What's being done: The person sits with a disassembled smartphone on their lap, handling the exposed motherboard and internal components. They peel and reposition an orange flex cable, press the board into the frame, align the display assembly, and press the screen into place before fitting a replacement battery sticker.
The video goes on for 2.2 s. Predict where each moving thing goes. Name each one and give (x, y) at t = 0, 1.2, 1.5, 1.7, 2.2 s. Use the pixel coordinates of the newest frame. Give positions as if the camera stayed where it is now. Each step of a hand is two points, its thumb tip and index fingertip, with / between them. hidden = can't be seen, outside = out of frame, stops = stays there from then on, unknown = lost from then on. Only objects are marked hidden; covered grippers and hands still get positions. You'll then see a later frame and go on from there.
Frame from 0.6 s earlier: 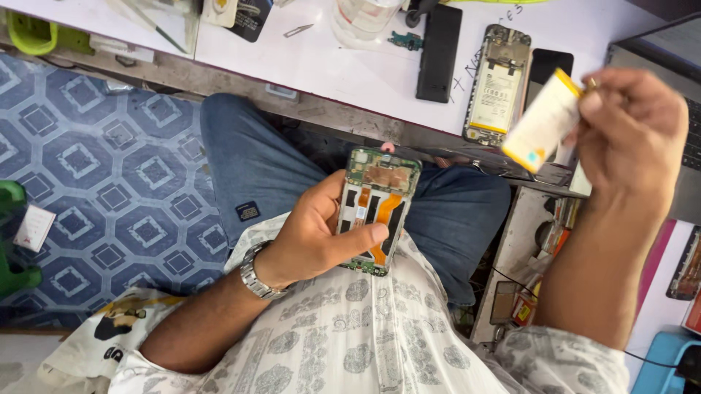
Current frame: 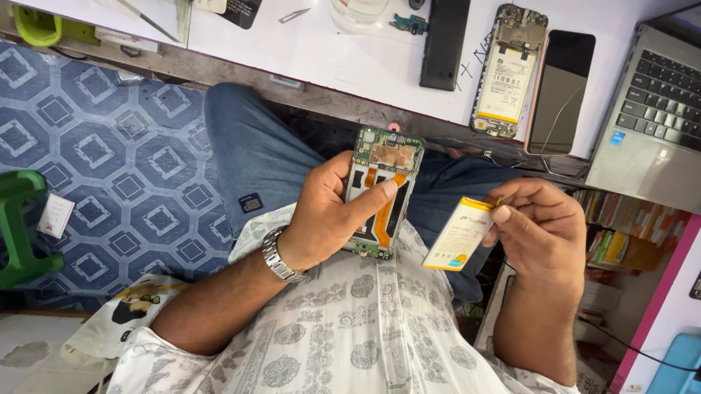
opened smartphone with green motherboard: (380, 193) (389, 216) (389, 217) (390, 215) (397, 213)
white and yellow replacement battery: (460, 234) (385, 232) (386, 232) (386, 230) (393, 228)
left hand: (389, 188)/(396, 172) (383, 223)/(391, 203) (386, 221)/(394, 203) (384, 219)/(394, 198) (394, 218)/(400, 183)
right hand: (504, 208)/(502, 193) (413, 221)/(416, 198) (417, 231)/(411, 207) (408, 225)/(403, 202) (407, 247)/(394, 218)

